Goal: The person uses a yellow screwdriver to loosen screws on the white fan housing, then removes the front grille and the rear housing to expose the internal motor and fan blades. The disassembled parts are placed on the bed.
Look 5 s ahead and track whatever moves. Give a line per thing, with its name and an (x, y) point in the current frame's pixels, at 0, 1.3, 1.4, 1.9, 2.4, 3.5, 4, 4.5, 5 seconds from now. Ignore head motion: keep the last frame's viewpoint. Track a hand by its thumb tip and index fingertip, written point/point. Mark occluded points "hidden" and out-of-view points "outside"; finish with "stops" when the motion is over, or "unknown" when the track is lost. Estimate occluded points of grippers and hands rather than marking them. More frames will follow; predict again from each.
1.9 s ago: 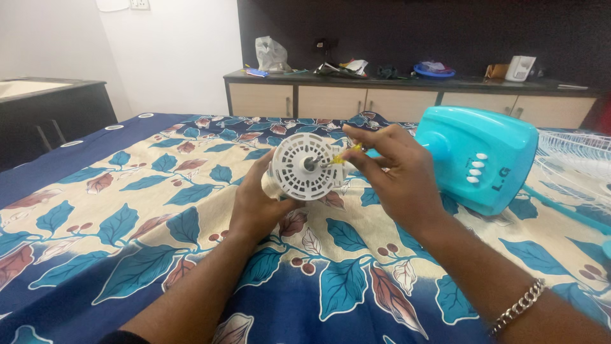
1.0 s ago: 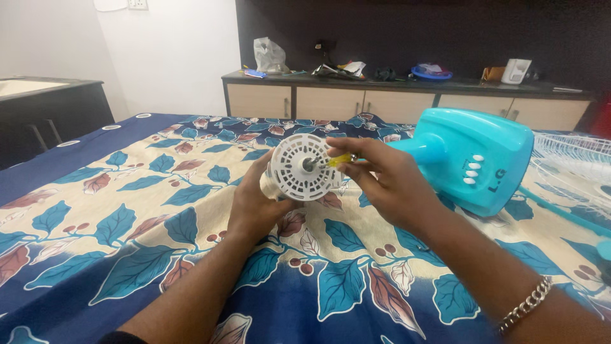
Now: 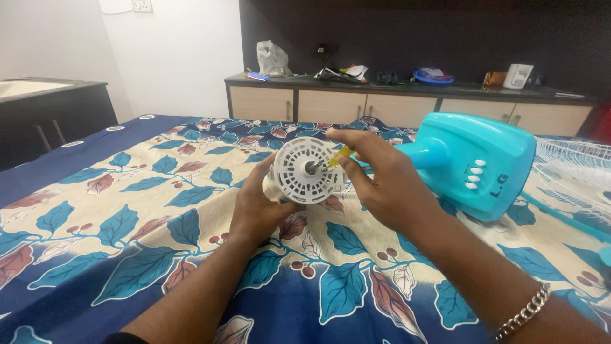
yellow screwdriver: (339, 157) (343, 155) (348, 148) (343, 170) (354, 162) (338, 166) (346, 153) (357, 160) (347, 177)
round white motor grille: (307, 170) (312, 174) (316, 171) (318, 177) (316, 174) (311, 172) (312, 172) (313, 171) (306, 176)
turquoise table fan with white motor housing: (431, 155) (436, 154) (435, 157) (429, 158) (431, 154) (426, 154) (427, 153) (449, 150) (447, 138)
left hand: (306, 204)/(278, 152) (312, 212)/(281, 148) (315, 211)/(288, 148) (320, 214)/(293, 154) (318, 212)/(290, 152) (314, 209)/(287, 153) (315, 210)/(287, 150) (314, 211)/(286, 157) (309, 215)/(284, 158)
right hand: (340, 162)/(332, 135) (351, 145)/(357, 131) (360, 136)/(355, 122) (384, 113)/(376, 160) (412, 109)/(387, 129) (385, 109)/(375, 156) (358, 111)/(352, 121) (361, 148)/(358, 126) (348, 172)/(357, 190)

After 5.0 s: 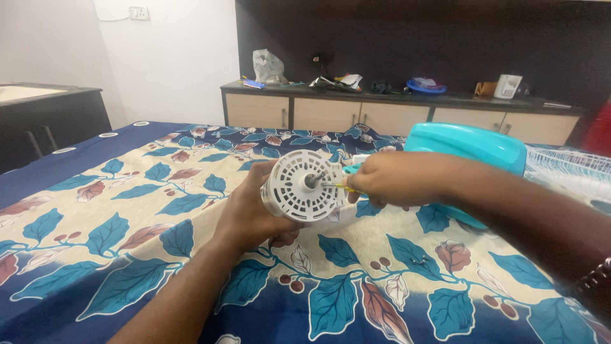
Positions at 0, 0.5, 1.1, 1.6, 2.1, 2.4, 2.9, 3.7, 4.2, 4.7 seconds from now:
yellow screwdriver: (346, 187) (337, 169) (339, 175) (341, 175) (340, 175) (342, 167) (346, 181) (345, 267) (377, 212) (365, 187)
turquoise table fan with white motor housing: (447, 150) (437, 185) (453, 147) (452, 149) (452, 151) (449, 152) (449, 155) (427, 163) stops
left hand: (307, 225)/(282, 167) (305, 221)/(280, 167) (305, 226)/(277, 158) (305, 223)/(278, 155) (300, 220)/(275, 157) (299, 220)/(277, 157) (299, 225)/(273, 158) (302, 231)/(273, 161) stops
right hand: (347, 182)/(356, 200) (347, 175)/(350, 167) (354, 173)/(372, 184) (350, 175)/(363, 175) (349, 171)/(365, 170) (345, 174)/(331, 143) (361, 186)/(339, 165) (360, 274)/(354, 260) (383, 209)/(381, 209) (358, 191)/(363, 186)

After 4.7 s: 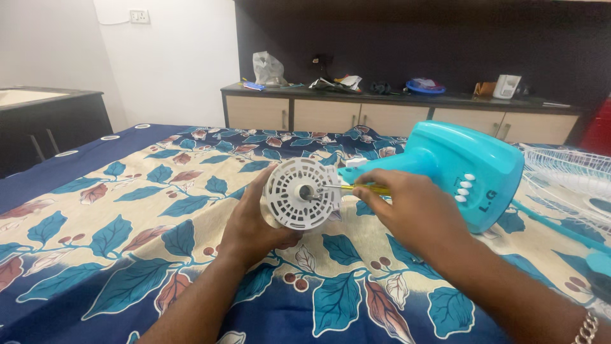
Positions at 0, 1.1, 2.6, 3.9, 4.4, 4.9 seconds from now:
yellow screwdriver: (363, 189) (350, 194) (338, 178) (354, 159) (447, 215) (448, 231)
right hand: (356, 193)/(361, 188) (342, 197)/(349, 187) (326, 201)/(333, 187) (339, 189)/(349, 180) (429, 240)/(446, 244) (426, 253)/(444, 257)

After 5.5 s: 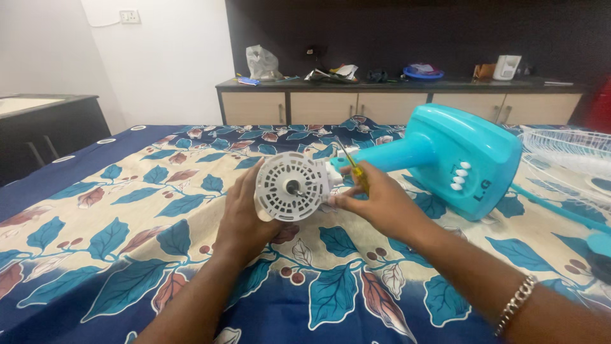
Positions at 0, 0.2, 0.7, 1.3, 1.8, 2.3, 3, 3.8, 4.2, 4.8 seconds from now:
yellow screwdriver: (357, 173) (336, 169) (327, 185) (322, 171) (305, 161) (328, 191) (340, 188) (346, 181) (344, 179) (346, 151)
round white motor grille: (290, 186) (291, 191) (289, 218) (290, 218) (306, 215) (294, 225) (293, 210) (297, 188) (298, 190) (296, 179)
left hand: (293, 222)/(259, 160) (293, 234)/(262, 164) (287, 206)/(277, 178) (283, 212)/(273, 196) (289, 219)/(280, 201) (274, 188)/(267, 186) (272, 182)/(277, 163) (279, 150)/(283, 147) (280, 153)/(284, 147) (272, 172)/(279, 164)
right hand: (331, 201)/(342, 173) (316, 198)/(327, 171) (316, 218)/(326, 191) (325, 183)/(317, 172) (295, 177)/(305, 171) (317, 227)/(321, 202) (322, 206)/(326, 189) (310, 201)/(321, 189) (306, 196)/(311, 185) (311, 178)/(317, 163)

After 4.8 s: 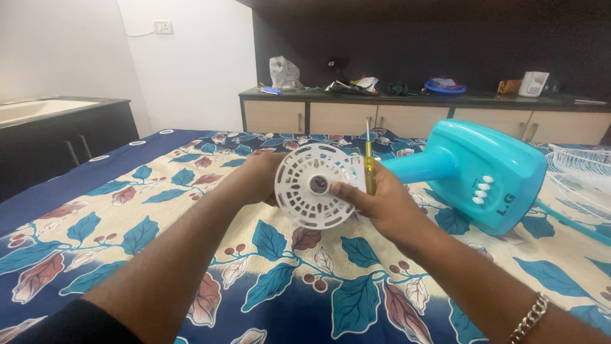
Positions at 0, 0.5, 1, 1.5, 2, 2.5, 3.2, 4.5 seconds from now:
yellow screwdriver: (368, 161) (411, 165) (420, 164) (437, 165) (457, 176) (571, 214) (541, 224) (408, 175)
round white motor grille: (318, 186) (345, 205) (356, 191) (370, 196) (419, 188) (524, 255) (564, 295) (564, 295)
turquoise table fan with white motor housing: (437, 163) (436, 161) (450, 161) (455, 161) (455, 161) (455, 161) (455, 161) (428, 163)
left hand: (293, 178)/(300, 171) (286, 178)/(292, 164) (288, 203)/(292, 185) (348, 183)/(330, 148) (363, 197)/(374, 190) (359, 197)/(366, 179) (278, 212)/(278, 158) (276, 194)/(277, 173)
right hand: (334, 186)/(338, 172) (380, 187)/(392, 173) (389, 179)/(407, 184) (405, 186)/(421, 185) (428, 185)/(426, 200) (535, 242)/(568, 243) (546, 234)/(541, 253) (387, 188)/(402, 190)

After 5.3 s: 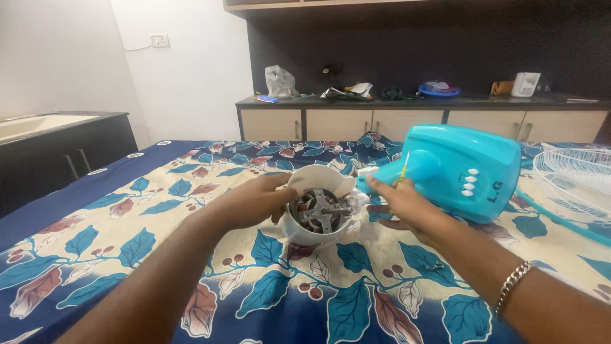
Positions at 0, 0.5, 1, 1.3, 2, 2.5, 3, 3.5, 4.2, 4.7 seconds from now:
yellow screwdriver: (402, 176) (402, 173) (394, 176) (385, 180) (356, 202) (345, 209) (330, 199) (338, 178) (329, 191) (334, 176)
turquoise table fan with white motor housing: (423, 167) (420, 168) (413, 166) (404, 156) (362, 156) (343, 152) (329, 156) stops
left hand: (293, 192)/(298, 197) (298, 259)/(291, 163) (318, 242)/(297, 176) (330, 214)/(295, 170) (294, 182)/(286, 203) (269, 191)/(280, 229) (283, 251)/(274, 242) (291, 233)/(283, 240) (294, 239)/(290, 252) (301, 253)/(283, 245)
right hand: (371, 180)/(383, 187) (368, 180)/(384, 184) (370, 185)/(385, 187) (362, 192)/(377, 181) (336, 221)/(339, 205) (321, 239)/(336, 209) (288, 241)/(330, 201) (307, 219)/(341, 179) (307, 242)/(330, 185) (309, 205)/(335, 171)

